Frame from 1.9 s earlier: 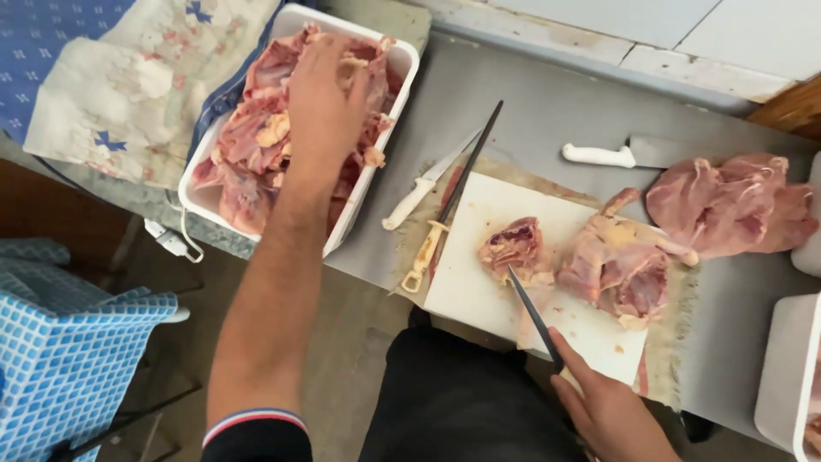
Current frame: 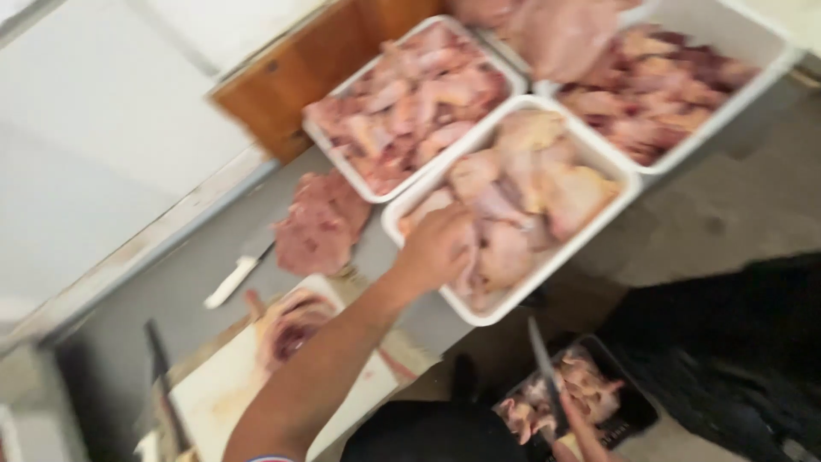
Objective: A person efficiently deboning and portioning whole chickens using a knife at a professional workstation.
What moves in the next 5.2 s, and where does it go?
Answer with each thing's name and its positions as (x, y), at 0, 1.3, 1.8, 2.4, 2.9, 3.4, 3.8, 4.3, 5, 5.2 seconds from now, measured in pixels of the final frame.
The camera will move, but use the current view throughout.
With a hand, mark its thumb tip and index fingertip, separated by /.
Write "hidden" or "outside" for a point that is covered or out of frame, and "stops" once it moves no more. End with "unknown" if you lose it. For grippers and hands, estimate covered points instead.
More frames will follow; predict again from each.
boning knife with pale handle: (552, 398) (335, 350) (352, 390) (325, 402) (323, 390) (348, 383) (340, 382) (367, 393) (262, 411) (313, 421)
chicken carcass with breast: (295, 329) (255, 378) (253, 387) (234, 404) (228, 403) (251, 388) (248, 382) (217, 406) (230, 454) (249, 450)
chicken wing: hidden outside outside outside outside outside outside outside (140, 435) (102, 454)
chicken wing: hidden (274, 422) (274, 422) (274, 422) (274, 422) (274, 422) (274, 422) (274, 422) outside outside
left hand: (470, 253)/(477, 230) (248, 437)/(245, 422) (264, 427)/(230, 404) (232, 448)/(225, 420) (227, 448)/(229, 442) (256, 434)/(250, 428) (252, 430)/(244, 424) (224, 442)/(181, 404) outside outside
right hand: (557, 448)/(563, 399) (357, 364)/(351, 341) (373, 402)/(364, 386) (344, 404)/(350, 397) (337, 387)/(347, 378) (377, 379)/(376, 378) (357, 387)/(364, 384) (386, 413)/(394, 396) (252, 440)/(273, 424) (323, 439)/(326, 418)

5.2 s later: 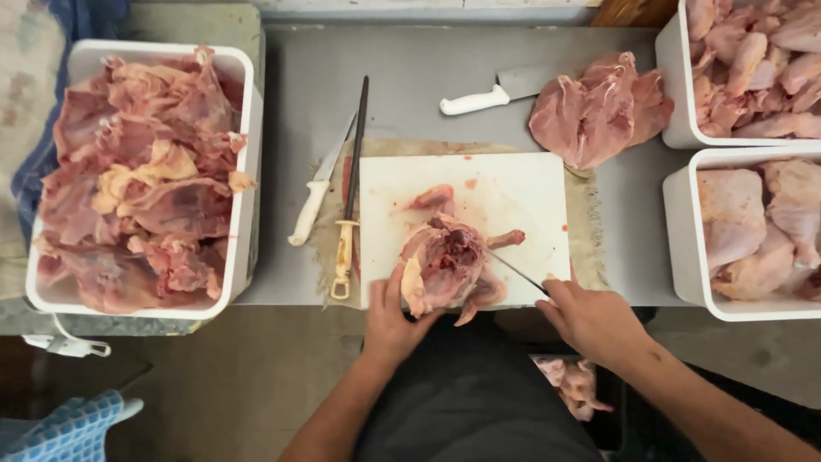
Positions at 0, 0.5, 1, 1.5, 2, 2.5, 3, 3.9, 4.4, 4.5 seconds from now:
boning knife with pale handle: (535, 285) (505, 248) (505, 242) (503, 269) (515, 277) (522, 290) (494, 286) (585, 315) (513, 264) (510, 260)
chicken carcass with breast: (444, 263) (435, 234) (430, 229) (434, 229) (439, 233) (440, 230) (439, 226) (455, 257) (486, 256) (486, 261)
chicken wing: (480, 296) (472, 252) (472, 252) (472, 252) (472, 252) (472, 252) (472, 252) (525, 213) (479, 195) (482, 201)
left hand: (443, 308)/(398, 264) (441, 273)/(418, 252) (430, 272)/(409, 247) (439, 270)/(417, 247) (438, 265)/(420, 244) (438, 268)/(420, 242) (439, 262)/(418, 233) (501, 212)/(487, 226) (477, 204)/(462, 222) (481, 209)/(466, 225)
right hand: (543, 305)/(549, 290) (519, 273)/(529, 265) (514, 261)/(528, 250) (490, 288)/(501, 278) (517, 289)/(524, 275) (523, 305)/(531, 301) (503, 298)/(502, 281) (585, 345)/(584, 326) (504, 260)/(497, 258) (499, 287)/(494, 289)

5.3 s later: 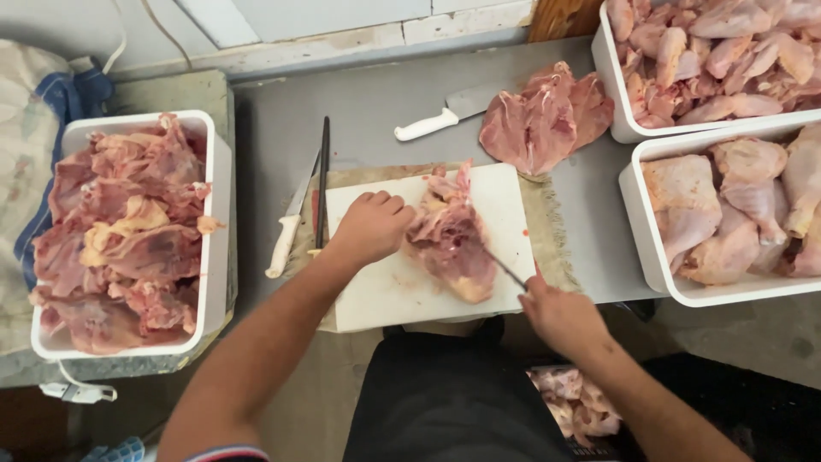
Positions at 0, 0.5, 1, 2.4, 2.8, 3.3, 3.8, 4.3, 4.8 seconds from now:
boning knife with pale handle: (520, 284) (493, 306) (492, 292) (550, 251) (523, 271) (535, 283) (527, 250) (471, 302) (463, 289)
chicken carcass with breast: (454, 246) (480, 232) (496, 225) (486, 263) (473, 279) (476, 280) (458, 265) stops
chicken wing: (446, 187) (423, 210) (426, 212) (455, 203) (447, 214) (439, 219) (416, 212) stops
chicken wing: (400, 223) (413, 283) (453, 262) hidden (403, 302) (425, 330) (406, 316) (391, 308) (391, 308)
left hand: (391, 224)/(397, 223) (419, 277)/(421, 280) (454, 278)/(447, 266) (467, 269)/(468, 214) (450, 266)/(431, 258) (447, 251)/(451, 256) (399, 231)/(413, 241) (404, 233)/(417, 248) (394, 245)/(409, 246)
right hand: (521, 299)/(534, 295) (487, 323)/(494, 325) (480, 296)/(493, 295) (532, 248)/(539, 258) (493, 294)/(518, 275) (506, 295)/(528, 289) (499, 266)/(523, 259) (471, 325)/(486, 312) (455, 308)/(475, 299)

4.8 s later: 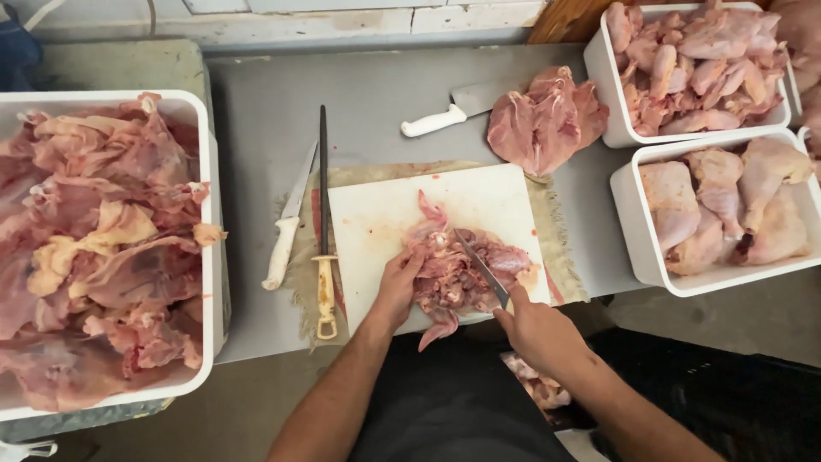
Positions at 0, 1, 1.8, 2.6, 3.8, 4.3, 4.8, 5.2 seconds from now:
boning knife with pale handle: (500, 293) (484, 269) (514, 317) (483, 287) (468, 307) (479, 311) (504, 311) (486, 268)
chicken carcass with breast: (475, 269) (483, 263) (491, 260) (490, 233) (515, 199) stops
chicken wing: (430, 221) (449, 241) (436, 195) (411, 235) (391, 244) (392, 245) (452, 210) (446, 212)
chicken wing: (440, 326) (440, 326) (435, 288) (418, 281) (377, 299) (385, 294) (435, 253) (416, 253)
left hand: (422, 249)/(433, 249) (462, 235)/(447, 236) (438, 267)/(450, 231) (427, 279)/(411, 257) (363, 306)/(361, 275) (373, 304)/(369, 271) (441, 243)/(441, 219) (424, 265)/(419, 235)
right hand: (498, 313)/(511, 301) (478, 279)/(493, 274) (515, 343)/(533, 346) (479, 309)/(492, 304) (469, 329)/(478, 319) (482, 332)/(491, 322) (504, 336)/(507, 327) (493, 291)/(495, 274)

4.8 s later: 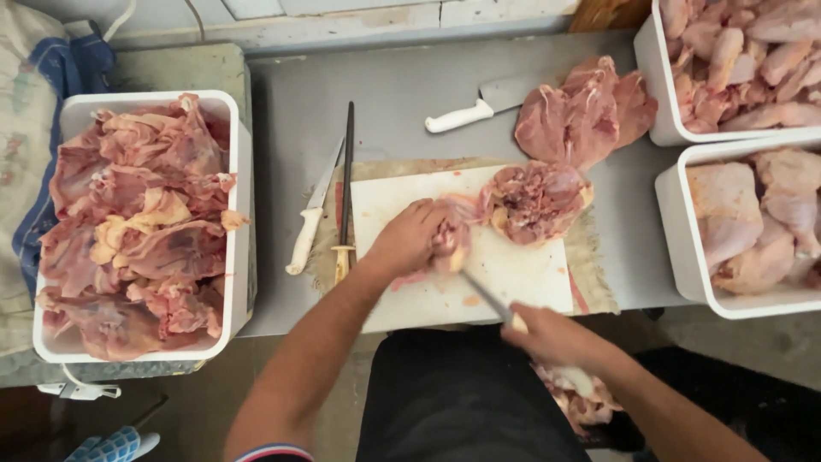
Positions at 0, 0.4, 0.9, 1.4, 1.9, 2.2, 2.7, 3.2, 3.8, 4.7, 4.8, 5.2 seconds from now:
boning knife with pale handle: (505, 314) (493, 269) (483, 257) (474, 255) (468, 251) (467, 256) (490, 288) (536, 330) (522, 309) (443, 293) stops
chicken wing: (467, 208) (462, 209) (462, 209) (462, 209) (462, 209) (462, 209) (462, 209) (466, 240) stops
chicken wing: (436, 250) (416, 248) (416, 248) (418, 249) (419, 253) (420, 256) (427, 267) (406, 271) (410, 221) (407, 247) stops
left hand: (448, 240)/(449, 216) (430, 261)/(426, 231) (424, 248)/(425, 240) (425, 248)/(424, 240) (422, 245)/(421, 239) (430, 250)/(426, 238) (441, 265)/(437, 254) (400, 269)/(398, 256) (419, 249)/(415, 224) (409, 230)/(390, 216) (415, 228)/(395, 213) (420, 231)/(399, 212)
right hand: (500, 339)/(509, 331) (497, 292)/(504, 275) (479, 272)/(501, 264) (471, 268)/(498, 263) (460, 271)/(482, 258) (460, 271)/(481, 259) (486, 305)/(501, 289) (541, 358)/(555, 349) (528, 329)/(528, 304) (450, 303)/(458, 290) stops

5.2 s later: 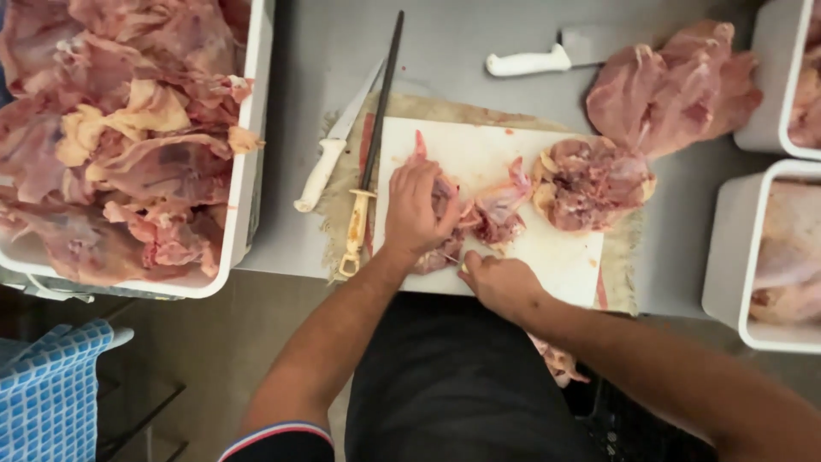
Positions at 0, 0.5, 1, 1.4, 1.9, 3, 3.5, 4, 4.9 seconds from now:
boning knife with pale handle: (463, 267) (481, 276) (514, 282) (488, 273) (545, 307) (671, 373) (633, 332) (661, 389) hidden
chicken wing: (500, 208) (500, 208) (500, 208) (500, 208) (500, 208) (500, 208) (500, 208) (537, 245) outside
chicken wing: (434, 199) (431, 198) (436, 202) (432, 211) (423, 217) (423, 217) (436, 225) (477, 222) (776, 43)
left hand: (459, 199)/(440, 171) (442, 277)/(433, 254) (455, 278)/(449, 268) (458, 278)/(446, 277) (419, 262)/(406, 247) (634, 160)/(617, 123) (449, 235)/(450, 229) (532, 254)/(535, 241) outside
right hand: (462, 276)/(477, 267) (486, 292)/(501, 279) (526, 295)/(536, 285) (491, 284)/(500, 274) (550, 323)/(563, 310) (657, 384)/(647, 390) (626, 350)/(625, 346) (650, 393)/(639, 384) unknown

